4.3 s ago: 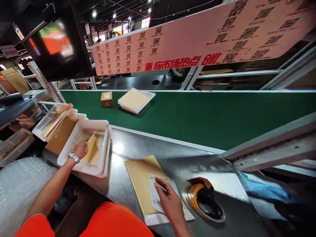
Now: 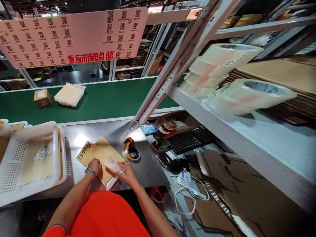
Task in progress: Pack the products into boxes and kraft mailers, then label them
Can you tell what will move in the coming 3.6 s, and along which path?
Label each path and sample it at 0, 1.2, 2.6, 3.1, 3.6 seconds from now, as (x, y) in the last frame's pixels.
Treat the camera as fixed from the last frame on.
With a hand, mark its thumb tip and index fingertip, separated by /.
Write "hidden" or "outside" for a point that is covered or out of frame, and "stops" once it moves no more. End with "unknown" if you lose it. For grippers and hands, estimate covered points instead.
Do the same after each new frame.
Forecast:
white product packet: (113, 165) (112, 165) (102, 182) hidden hidden
small kraft envelope with logo: (87, 154) (87, 154) (101, 169) (103, 169) (102, 175)
left hand: (100, 164)/(100, 165) (104, 165)/(106, 167) (96, 171)/(100, 179) (94, 167)/(94, 165) (102, 166)/(104, 170)
right hand: (116, 172)/(115, 163) (111, 170)/(111, 163) (111, 181)/(113, 180) (115, 169)/(116, 174) (103, 169)/(99, 166)

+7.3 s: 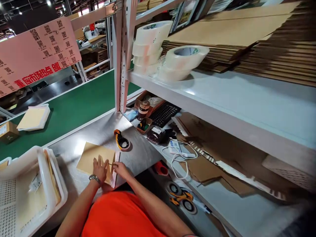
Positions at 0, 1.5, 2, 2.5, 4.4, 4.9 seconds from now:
large kraft padded mailer: (96, 162) (98, 162) (97, 161) (96, 163) (88, 153) (88, 153)
white shipping label: (36, 183) (36, 183) (36, 183) (36, 183) (42, 176) hidden

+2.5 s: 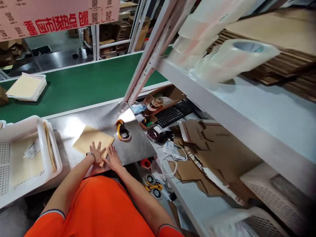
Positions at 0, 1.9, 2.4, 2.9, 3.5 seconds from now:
large kraft padded mailer: (93, 145) (89, 133) stops
white shipping label: (33, 149) (40, 146) hidden hidden (96, 143)
left hand: (104, 162)/(105, 148) (38, 154)/(34, 152) unknown
right hand: (105, 159)/(108, 147) (107, 132)/(109, 133) (104, 143)/(105, 145) unknown

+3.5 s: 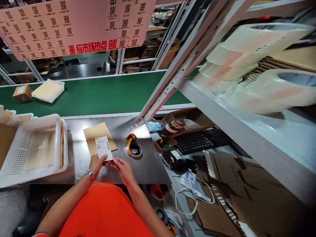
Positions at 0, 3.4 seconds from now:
white shipping label: (104, 149) (118, 146)
left hand: (110, 154)/(108, 155) (93, 161)/(94, 164)
right hand: (113, 158)/(111, 159) (120, 152)/(122, 157)

